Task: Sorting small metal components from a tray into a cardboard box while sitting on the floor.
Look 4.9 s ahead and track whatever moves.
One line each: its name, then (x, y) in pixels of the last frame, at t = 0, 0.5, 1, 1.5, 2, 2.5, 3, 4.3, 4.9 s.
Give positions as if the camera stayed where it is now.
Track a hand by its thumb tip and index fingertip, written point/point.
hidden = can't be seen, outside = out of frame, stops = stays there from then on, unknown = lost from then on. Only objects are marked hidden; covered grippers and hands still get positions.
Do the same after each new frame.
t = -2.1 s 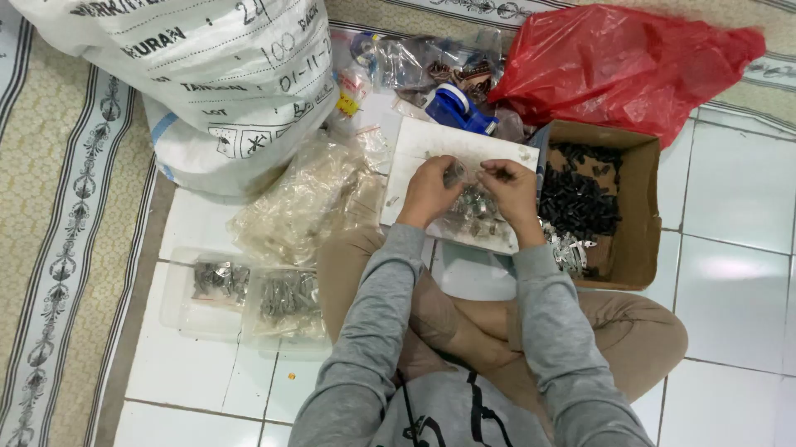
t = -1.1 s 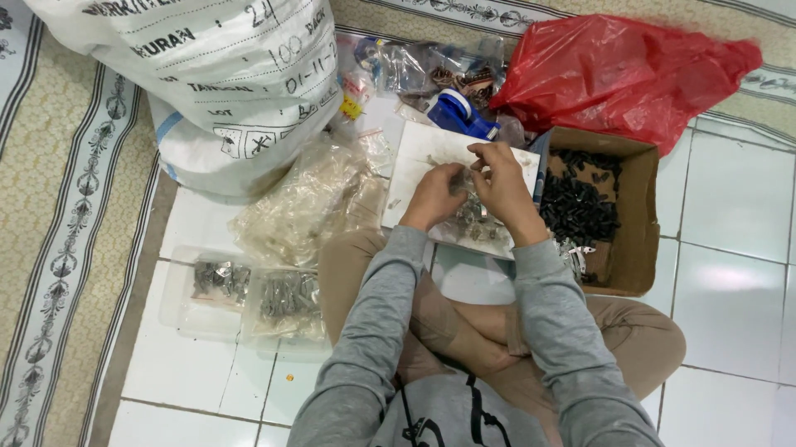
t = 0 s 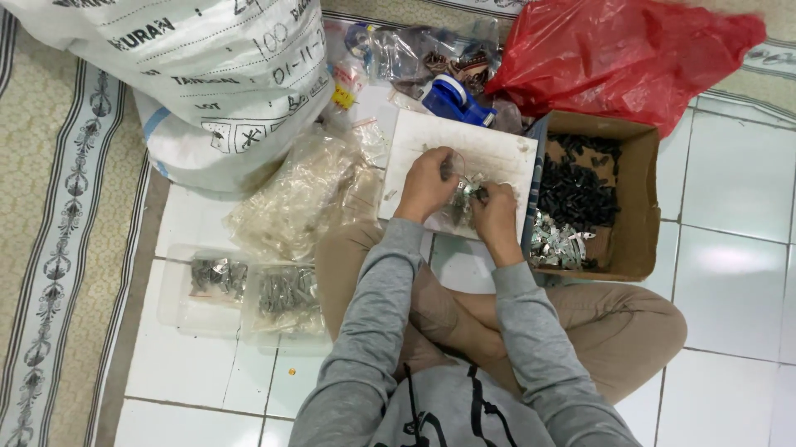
right hand: (472, 201)/(481, 186) (473, 199)/(472, 178) (473, 199)/(477, 187) (483, 166)/(492, 161) (469, 161)/(472, 155) (487, 141)/(486, 144) (463, 196)/(466, 177) (473, 174)/(476, 160) (469, 151)/(473, 144)

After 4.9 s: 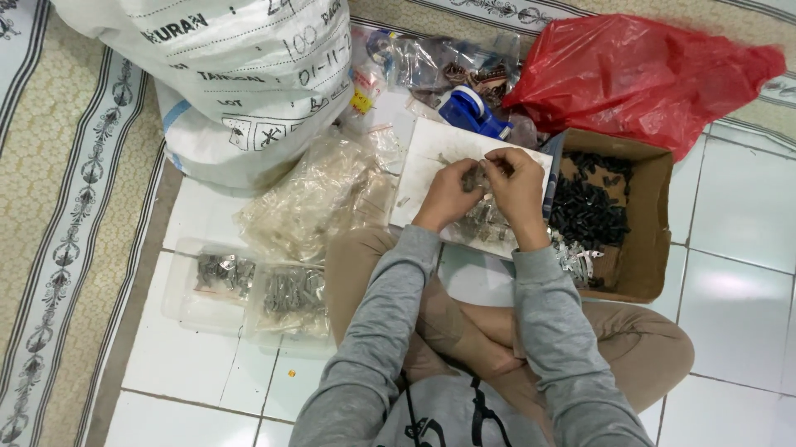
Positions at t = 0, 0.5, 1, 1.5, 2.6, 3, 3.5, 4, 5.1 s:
small clear zip bag of metal parts: (473, 179) (467, 170) (457, 163) (461, 170) (471, 178) (465, 167) (466, 169) (465, 170) (474, 180)
left hand: (482, 190)/(482, 169) (478, 182)/(480, 160) (469, 174)/(466, 154) (468, 180)/(467, 160) (476, 189)/(477, 165) (472, 178)/(471, 156) (473, 180)/(470, 157) (473, 182)/(471, 159) (484, 193)/(486, 171)
right hand: (484, 163)/(489, 157) (512, 166)/(509, 159) (477, 209)/(489, 199) (476, 205)/(477, 193) (486, 165)/(489, 167) (494, 199)/(492, 184) (489, 205)/(490, 198) (484, 213)/(486, 202) (491, 175)/(485, 169)

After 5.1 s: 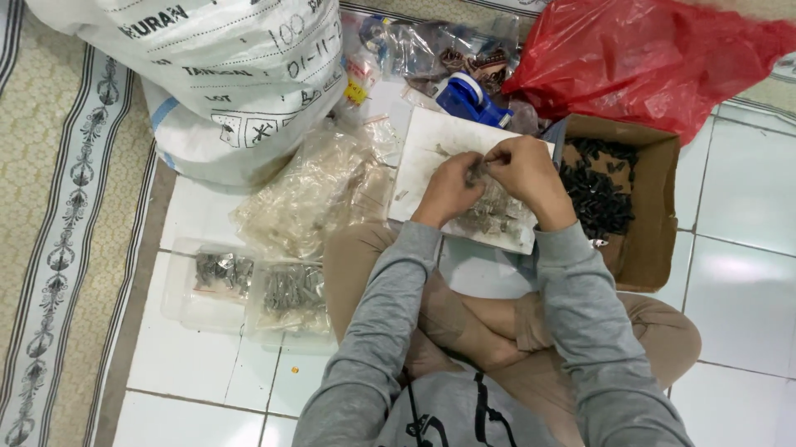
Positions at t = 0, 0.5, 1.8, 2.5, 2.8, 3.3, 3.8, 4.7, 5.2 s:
small clear zip bag of metal parts: (473, 173) (462, 161) (462, 162) (448, 150) (453, 152) (467, 165) (480, 181) (496, 215) (495, 232)
left hand: (483, 186)/(484, 162) (482, 170)/(478, 150) (473, 172)/(472, 150) (463, 155)/(456, 135) (466, 159)/(459, 139) (475, 173)/(471, 150) (492, 191)/(488, 167) (487, 200)/(493, 192) (465, 196)/(472, 188)
right hand: (490, 167)/(483, 161) (482, 142)/(484, 128) (488, 160)/(496, 150) (467, 193)/(462, 179) (463, 192)/(461, 179) (495, 155)/(492, 150) (496, 172)/(494, 164) (486, 206)/(489, 197) (504, 238)/(504, 230)

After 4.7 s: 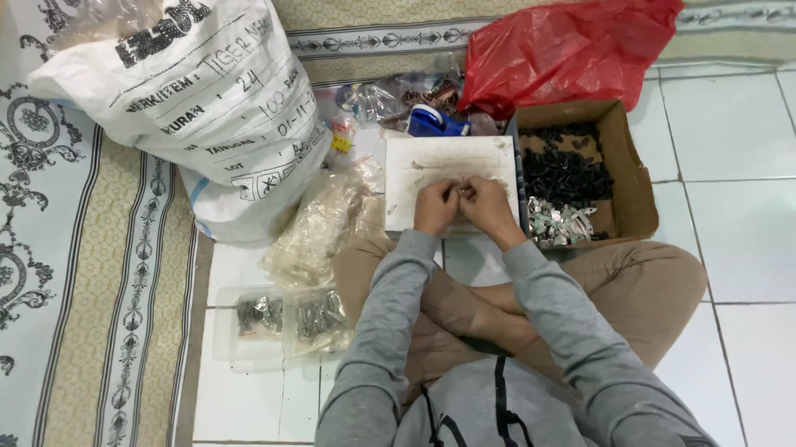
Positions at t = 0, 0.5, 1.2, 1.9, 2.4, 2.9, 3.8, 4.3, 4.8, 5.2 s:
small clear zip bag of metal parts: (458, 191) (463, 206) (466, 198) (456, 210) (464, 206) (381, 230) (248, 308) (257, 311) stops
left hand: (456, 189)/(461, 182) (444, 197)/(449, 189) (446, 191)/(449, 187) (441, 207)/(438, 207) (452, 202)/(451, 203) (370, 240)/(366, 239) (255, 317)/(246, 324) (387, 248)/(358, 234) (485, 241)/(485, 223) (529, 225)/(531, 218)
right hand: (459, 196)/(460, 188) (484, 220)/(483, 213) (476, 197)/(483, 197) (464, 213)/(481, 185) (471, 207)/(475, 185) (389, 223)/(389, 217) (302, 261)/(294, 246) (440, 272)/(431, 260) (544, 216)/(547, 199) (547, 231)/(550, 210)

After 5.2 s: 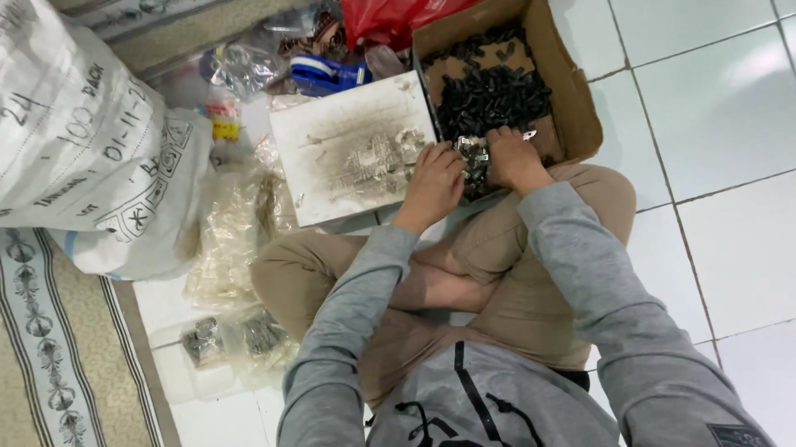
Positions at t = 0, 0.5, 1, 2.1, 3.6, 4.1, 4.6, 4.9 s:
handful of shiny metal clips: hidden hidden hidden (498, 141) (358, 162) (367, 158) (377, 153) (377, 153)
left hand: (463, 176)/(464, 167) (463, 172)/(464, 163) (463, 174)/(465, 168) (466, 150)/(468, 160) (354, 162)/(346, 148) (373, 156)/(374, 134) (458, 158)/(462, 165) (463, 150)/(466, 158)
right hand: (491, 170)/(491, 142) (490, 176)/(486, 150) (484, 171)/(480, 162) (493, 142)/(497, 149) (385, 142)/(375, 134) (472, 138)/(467, 128) (494, 145)/(495, 146) (490, 142)/(486, 151)

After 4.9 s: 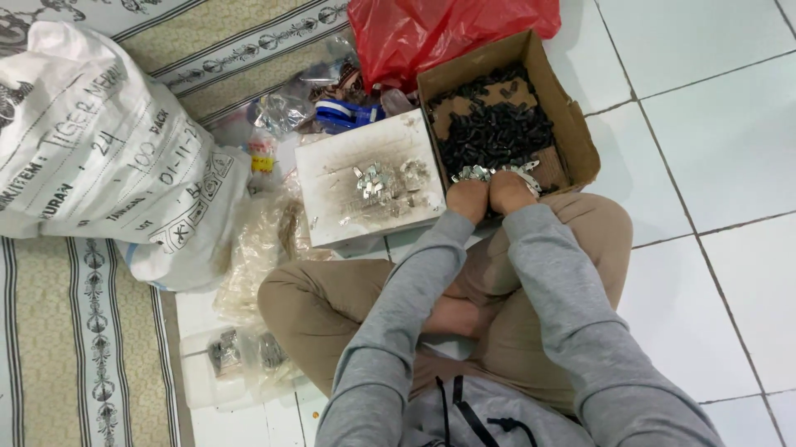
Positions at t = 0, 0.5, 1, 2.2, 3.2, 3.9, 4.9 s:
handful of shiny metal clips: hidden hidden (484, 178) (487, 193) (519, 188) (376, 196) (365, 203)
left hand: (476, 190)/(479, 198) (474, 183)/(475, 195) (474, 180)/(480, 190) (483, 191)/(483, 185) (513, 185)/(514, 180) (365, 191)/(366, 187) (415, 200)/(418, 183)
right hand: (503, 182)/(500, 191) (499, 186)/(499, 192) (497, 187)/(496, 190) (490, 194)/(494, 188) (522, 191)/(526, 176) (386, 189)/(384, 181) (493, 186)/(488, 181)

